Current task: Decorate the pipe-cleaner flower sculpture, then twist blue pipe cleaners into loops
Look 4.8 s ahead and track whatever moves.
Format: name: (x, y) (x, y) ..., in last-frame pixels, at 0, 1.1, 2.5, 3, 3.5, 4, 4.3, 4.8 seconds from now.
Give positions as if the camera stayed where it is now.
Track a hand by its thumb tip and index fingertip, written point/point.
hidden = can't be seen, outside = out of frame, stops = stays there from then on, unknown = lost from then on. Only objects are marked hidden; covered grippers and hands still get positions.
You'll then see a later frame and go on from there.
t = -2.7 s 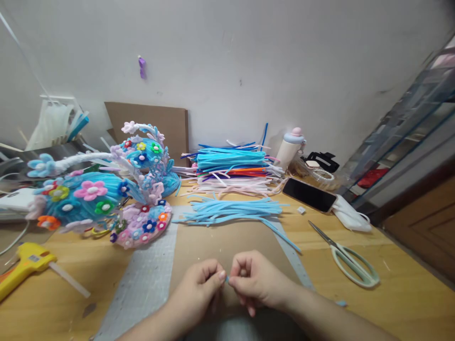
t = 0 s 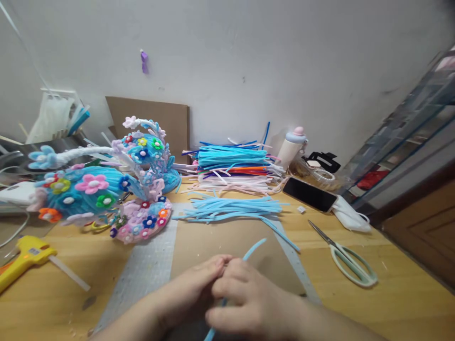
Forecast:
long light blue pipe cleaner strand: (226, 298) (193, 273) (197, 303) (195, 306) (214, 270) (218, 273) (216, 277) (215, 276)
light blue pipe cleaner: hidden hidden (284, 283) (283, 283) (261, 286) (257, 289) (257, 289) (259, 283)
left hand: (225, 258)/(240, 263) (208, 237)/(209, 240) (227, 257)/(216, 258) (225, 259)/(217, 260) (213, 272)/(228, 262) (217, 279)/(231, 272) (220, 281)/(240, 265) (218, 276)/(222, 274)
right hand: (217, 320)/(213, 318) (219, 201)/(216, 203) (225, 256)/(221, 258) (224, 254)/(225, 262) (227, 251)/(228, 263) (225, 274)/(231, 274) (226, 275)/(226, 277) (227, 271)/(229, 276)

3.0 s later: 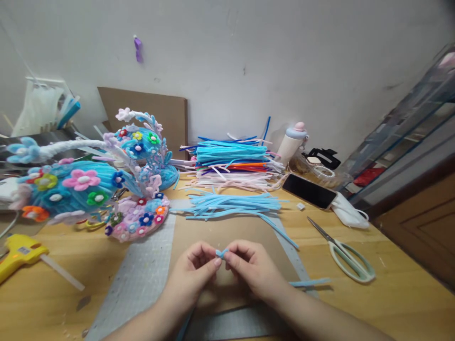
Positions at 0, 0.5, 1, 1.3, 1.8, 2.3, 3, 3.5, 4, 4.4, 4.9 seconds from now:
long light blue pipe cleaner strand: (193, 308) (213, 270) (217, 272) (216, 278) (214, 276) (213, 278) (216, 284) (220, 281) (217, 285) (186, 320) (201, 320)
light blue pipe cleaner: (284, 283) (262, 287) (258, 289) (258, 289) (259, 283) (257, 296) (254, 288) (279, 264) (257, 290) (279, 259) (262, 302)
left hand: (224, 259)/(217, 260) (212, 273)/(227, 261) (216, 279)/(231, 271) (220, 281)/(240, 265) (217, 276)/(222, 274) (218, 270)/(220, 276) (217, 286)/(220, 290) (217, 282)/(222, 289) (220, 287)/(218, 290) (217, 299)/(221, 302) (229, 275)/(226, 287)
right hand: (224, 253)/(224, 262) (227, 250)/(227, 262) (225, 274)/(231, 273) (226, 275)/(225, 276) (226, 270)/(228, 275) (229, 268)/(229, 283) (229, 287)/(237, 289) (234, 278)/(233, 280) (232, 290)/(241, 298) (234, 300)/(239, 307) (234, 285)/(233, 295)

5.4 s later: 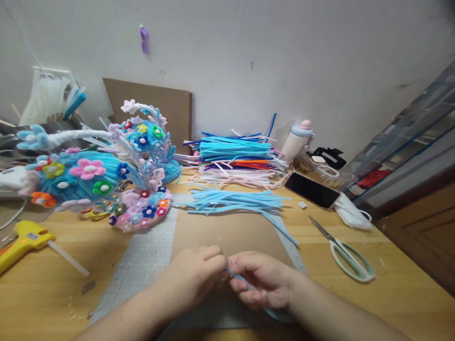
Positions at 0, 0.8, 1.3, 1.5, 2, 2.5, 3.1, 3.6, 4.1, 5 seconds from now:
long light blue pipe cleaner strand: (210, 289) (199, 312) (191, 308) (194, 308) (213, 288) (221, 290) (224, 293) (210, 297) (207, 299) (185, 325)
light blue pipe cleaner: (262, 301) (263, 301) (277, 259) (278, 262) (267, 310) (269, 310) (265, 304) (269, 316) (264, 311) (235, 249)
left hand: (224, 275)/(225, 282) (231, 271)/(228, 286) (232, 269)/(220, 282) (233, 270)/(222, 285) (238, 294)/(230, 295) (228, 291)/(222, 295) (239, 281)/(227, 304) (239, 278)/(225, 302) (237, 278)/(222, 300) (221, 245)/(231, 249)
right hand: (233, 272)/(231, 274) (234, 274)/(233, 283) (230, 282)/(237, 290) (231, 280)/(238, 289) (238, 285)/(237, 297) (243, 287)/(247, 295) (239, 294)/(248, 309) (237, 283)/(238, 298) (234, 289)/(245, 294) (200, 315)/(201, 309)

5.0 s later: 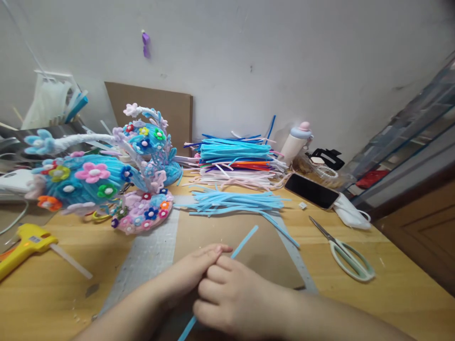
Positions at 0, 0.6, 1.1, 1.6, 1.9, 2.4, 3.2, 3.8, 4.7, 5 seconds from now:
long light blue pipe cleaner strand: (191, 326) (190, 290) (190, 285) (196, 283) (199, 283) (201, 290) (197, 293) (200, 289) (211, 262) (217, 263)
light blue pipe cleaner: hidden hidden (227, 225) (244, 253) (246, 246) (257, 263) (274, 277) (270, 281) (269, 286) (262, 299)
left hand: (225, 246)/(234, 250) (212, 232)/(211, 247) (207, 229)/(212, 237) (216, 237)/(220, 244) (217, 238)/(223, 240) (227, 247)/(235, 250) (228, 245)/(223, 245) (230, 247)/(226, 246) (224, 255)/(231, 250) (221, 264)/(238, 252)
right hand: (205, 316)/(205, 309) (232, 217)/(226, 215) (233, 223)/(232, 228) (249, 251)/(235, 244) (255, 250)/(240, 248) (222, 248)/(213, 247) (227, 245)/(235, 266) (231, 241)/(229, 262) (231, 241)/(232, 265) (231, 243)/(235, 264)

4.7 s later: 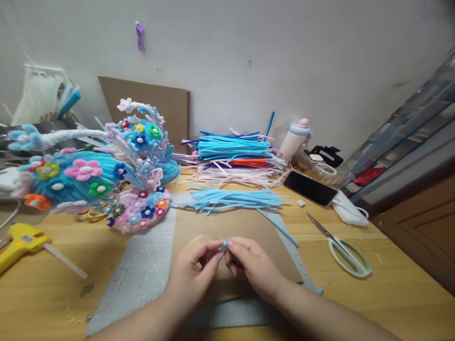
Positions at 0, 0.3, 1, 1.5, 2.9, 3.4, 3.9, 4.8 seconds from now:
long light blue pipe cleaner strand: (208, 260) (213, 262) (215, 268) (217, 271) (213, 270) (213, 275) (181, 309) (179, 311)
light blue pipe cleaner: (267, 284) (260, 298) (263, 295) (262, 294) (268, 296) (264, 304) (266, 248) (268, 248)
left hand: (221, 254)/(228, 248) (218, 262)/(236, 250) (216, 272)/(231, 269) (220, 272)/(225, 270) (221, 270)/(220, 276) (218, 274)/(221, 277) (216, 281)/(220, 282) (215, 278)/(221, 284)
right hand: (228, 239)/(229, 264) (229, 242)/(232, 263) (227, 266)/(228, 282) (228, 267)/(231, 283) (229, 274)/(232, 275) (229, 271)/(229, 276) (232, 283)/(234, 294) (232, 284)/(232, 287)

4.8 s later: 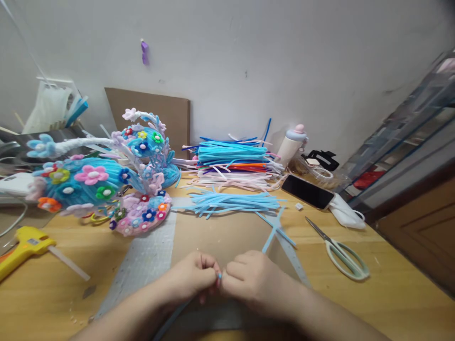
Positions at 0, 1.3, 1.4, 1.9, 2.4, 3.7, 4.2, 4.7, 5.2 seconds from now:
long light blue pipe cleaner strand: (179, 311) (214, 275) (212, 276) (216, 276) (211, 274) (211, 270) (181, 310) (211, 278) (212, 282)
light blue pipe cleaner: (265, 250) (262, 296) (255, 294) (262, 305) (270, 254) (260, 306) (276, 260) (267, 298) (264, 297)
left hand: (214, 279)/(220, 285) (217, 277)/(221, 285) (215, 277)/(219, 283) (218, 273)/(219, 279) (219, 277)/(215, 283) (219, 270)/(217, 279) (221, 268)/(219, 271) (226, 271)/(220, 276) (224, 276)/(226, 288)
right hand: (231, 284)/(230, 288) (230, 278)/(230, 275) (228, 271)/(225, 276) (230, 270)/(230, 277) (230, 283)/(233, 287) (228, 270)/(228, 272) (231, 275)/(235, 282) (231, 272)/(234, 276) (230, 277)/(235, 276)

